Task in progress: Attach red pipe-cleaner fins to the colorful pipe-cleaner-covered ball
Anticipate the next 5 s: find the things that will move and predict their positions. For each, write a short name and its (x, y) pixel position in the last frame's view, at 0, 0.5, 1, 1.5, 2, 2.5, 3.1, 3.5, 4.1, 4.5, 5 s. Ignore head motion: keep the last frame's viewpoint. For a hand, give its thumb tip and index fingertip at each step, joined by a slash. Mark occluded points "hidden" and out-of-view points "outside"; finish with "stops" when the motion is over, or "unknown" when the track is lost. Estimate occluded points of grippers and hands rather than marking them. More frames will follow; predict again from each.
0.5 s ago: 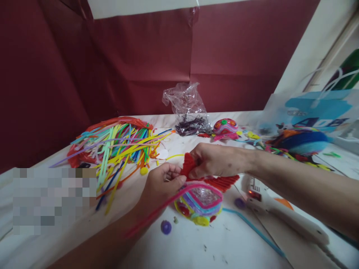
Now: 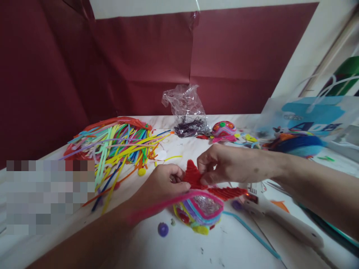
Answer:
colorful pipe-cleaner-covered ball: (199, 209) (200, 210) (200, 210) (198, 208) (192, 203) (191, 199) (192, 201) (191, 201) (191, 201) (195, 202) (195, 206)
red pipe-cleaner fin: (192, 176) (197, 175) (201, 176) (200, 174) (176, 173) (175, 172) (178, 173) (177, 174) (178, 174) (183, 176) (185, 178)
left hand: (190, 185)/(184, 187) (195, 185)/(191, 188) (191, 179)/(190, 182) (197, 185)/(189, 182) (179, 183)/(180, 178) (181, 180)/(181, 174) (184, 180)/(182, 179) (183, 183)/(184, 179) (182, 184)/(184, 182) (185, 185)/(189, 183) (185, 186)/(190, 187)
right hand: (203, 183)/(211, 184) (213, 183)/(216, 184) (220, 183)/(217, 188) (212, 182)/(208, 188) (181, 173)/(189, 176) (215, 199)/(206, 175) (200, 209)/(195, 177) (201, 211)/(196, 176) (204, 208)/(197, 175) (204, 213)/(199, 181) (210, 214)/(202, 183)

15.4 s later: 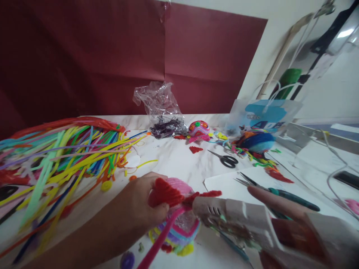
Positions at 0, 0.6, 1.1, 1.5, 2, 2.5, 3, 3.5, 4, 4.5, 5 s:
colorful pipe-cleaner-covered ball: (177, 221) (175, 221) (176, 221) (177, 222) (177, 230) (177, 230) (177, 234) (177, 234) (176, 233) (178, 227) (176, 231)
red pipe-cleaner fin: (164, 194) (162, 194) (163, 194) (164, 195) (165, 195) (164, 197) (163, 199) (169, 198) (168, 199) (167, 200) (167, 202)

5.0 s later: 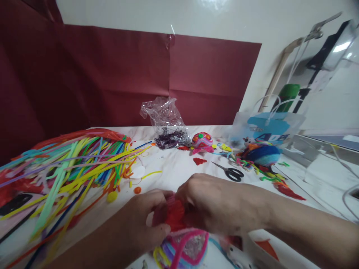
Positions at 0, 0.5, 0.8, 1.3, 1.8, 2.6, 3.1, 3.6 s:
red pipe-cleaner fin: (174, 215) (173, 214) (173, 213) (172, 214) (173, 215) (177, 211) (179, 210) (180, 211)
right hand: (192, 222)/(194, 225) (187, 221)/(200, 223) (188, 223)/(199, 222) (189, 218)/(196, 219) (194, 220)/(199, 221) (194, 216)/(197, 220) (197, 213)/(196, 221) (198, 214)/(199, 218)

